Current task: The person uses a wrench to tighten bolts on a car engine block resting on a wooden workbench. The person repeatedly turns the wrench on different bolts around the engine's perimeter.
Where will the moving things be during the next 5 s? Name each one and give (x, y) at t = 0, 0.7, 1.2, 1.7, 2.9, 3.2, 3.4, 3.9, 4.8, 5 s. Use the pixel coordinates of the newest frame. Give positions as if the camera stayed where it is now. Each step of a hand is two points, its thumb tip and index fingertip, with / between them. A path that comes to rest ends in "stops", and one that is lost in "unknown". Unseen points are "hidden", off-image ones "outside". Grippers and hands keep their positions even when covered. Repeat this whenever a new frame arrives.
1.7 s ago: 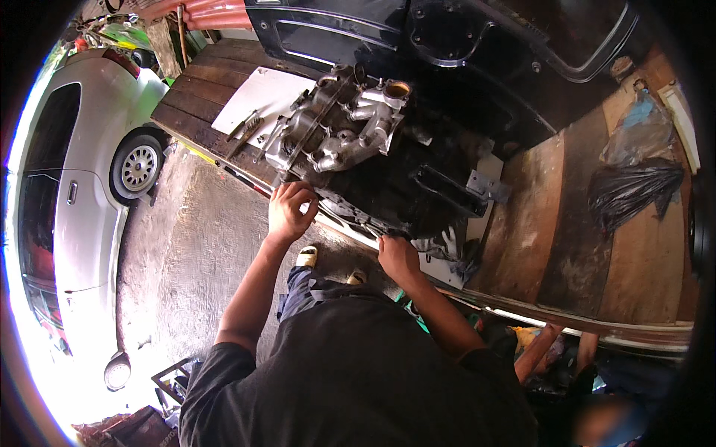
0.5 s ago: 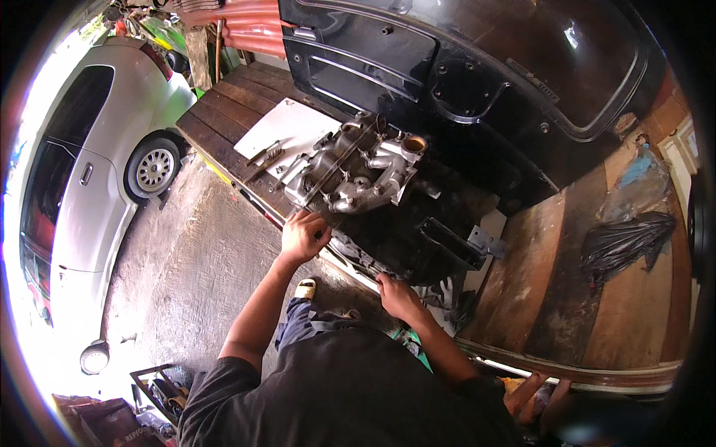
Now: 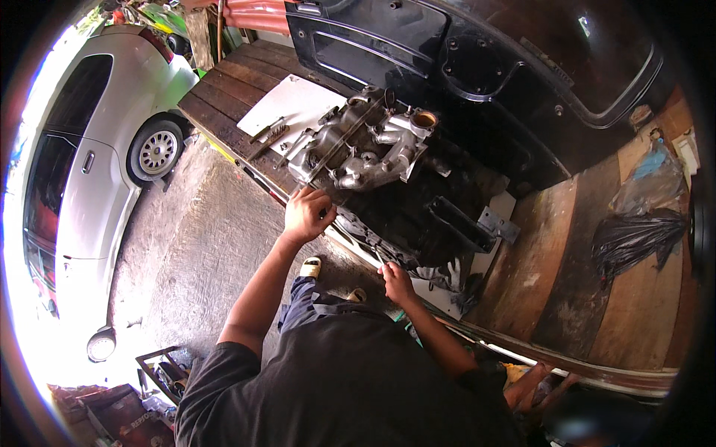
silver metal wrench: (381, 261) (386, 260) (381, 254) (375, 239) (380, 261) (380, 260) (381, 261) (380, 258) (387, 258) (394, 258)
right hand: (384, 265)/(381, 270) (386, 267)/(388, 268) (386, 264)/(386, 264) (382, 239)/(385, 240) (383, 265)/(378, 267) (382, 262)/(378, 269) (383, 261)/(380, 270) (382, 260)/(382, 266) (389, 263)/(391, 262) (395, 262)/(395, 258)

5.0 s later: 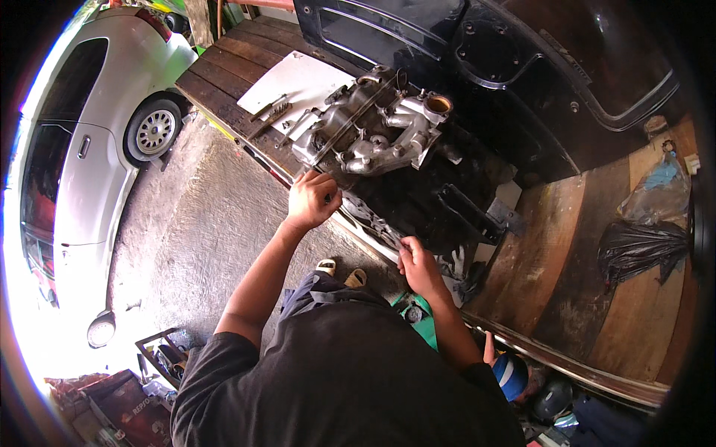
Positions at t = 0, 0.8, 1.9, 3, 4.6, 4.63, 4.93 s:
silver metal wrench: (399, 245) (387, 257) (387, 246) (367, 224) (389, 247) stops
right hand: (401, 249)/(401, 244) (389, 269)/(392, 272) (389, 252)/(392, 251) (374, 230)/(378, 232) (391, 257)/(394, 252) (392, 258)/(395, 252) (397, 258)/(394, 242)

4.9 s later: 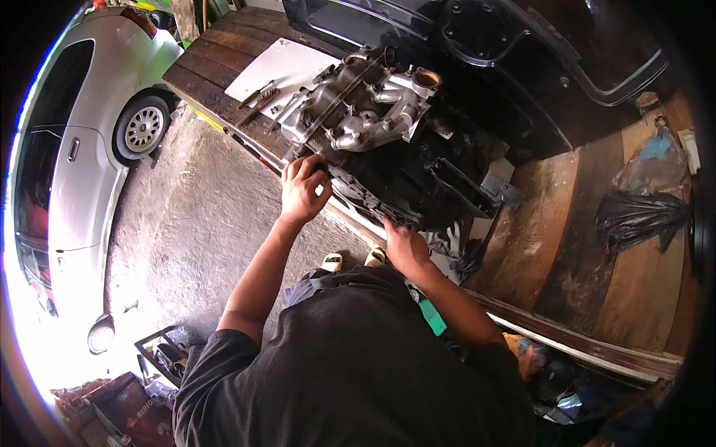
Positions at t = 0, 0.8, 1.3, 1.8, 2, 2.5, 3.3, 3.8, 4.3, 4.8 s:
silver metal wrench: (384, 220) (384, 221) (382, 228) (383, 227) (382, 226) (384, 220) (383, 228) stops
left hand: (327, 183)/(324, 182) (326, 183)/(323, 182) (318, 190)/(319, 162) (325, 190)/(326, 162) (324, 192)/(325, 163) (324, 193)/(328, 164) (323, 191)/(324, 165) (316, 186)/(320, 169) (317, 163)/(317, 160) (336, 191)/(328, 187)
right hand: (392, 237)/(388, 221) (392, 227)/(383, 215) (383, 230)/(378, 235) (381, 229)/(384, 233) (382, 227)/(384, 231) (386, 231)/(387, 229) (383, 238)/(377, 229) (383, 242)/(383, 242) (384, 238)/(387, 238) (376, 243)/(379, 243)

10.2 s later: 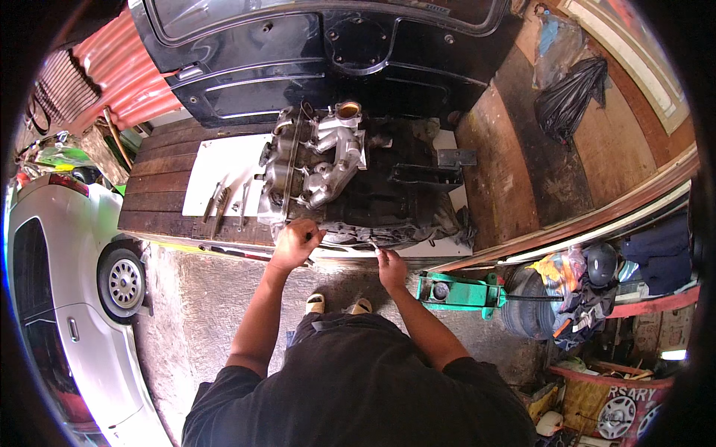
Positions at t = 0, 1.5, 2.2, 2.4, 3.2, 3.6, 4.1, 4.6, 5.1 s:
silver metal wrench: (377, 249) (379, 246) (375, 248) (376, 248) (381, 239) (390, 240) (374, 248) (376, 247) (381, 242)
right hand: (379, 250)/(381, 249) (379, 251)/(378, 255) (375, 251)/(376, 256) (374, 250)/(377, 254) (381, 243)/(388, 246) (392, 244)/(393, 244) (373, 251)/(369, 254) (376, 249)/(376, 248) (385, 250)/(390, 250)

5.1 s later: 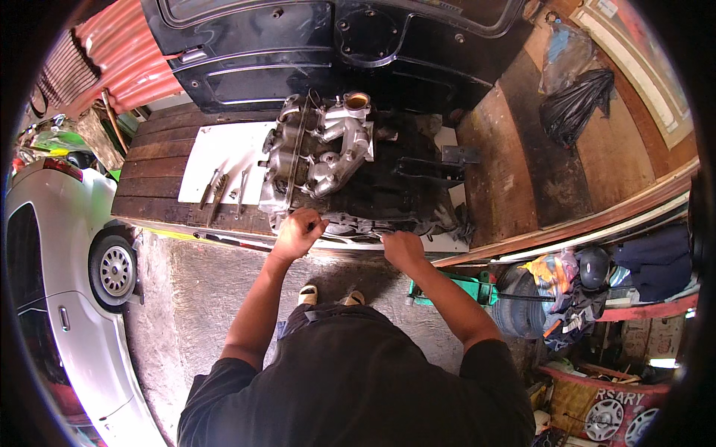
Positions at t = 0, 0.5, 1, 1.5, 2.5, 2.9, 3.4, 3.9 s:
right hand: (385, 243)/(389, 244) (385, 244)/(384, 245) (374, 241)/(367, 244) (373, 243)/(368, 246) (377, 241)/(379, 238) (383, 238)/(388, 238) (384, 242)/(382, 242) (373, 243)/(369, 246)

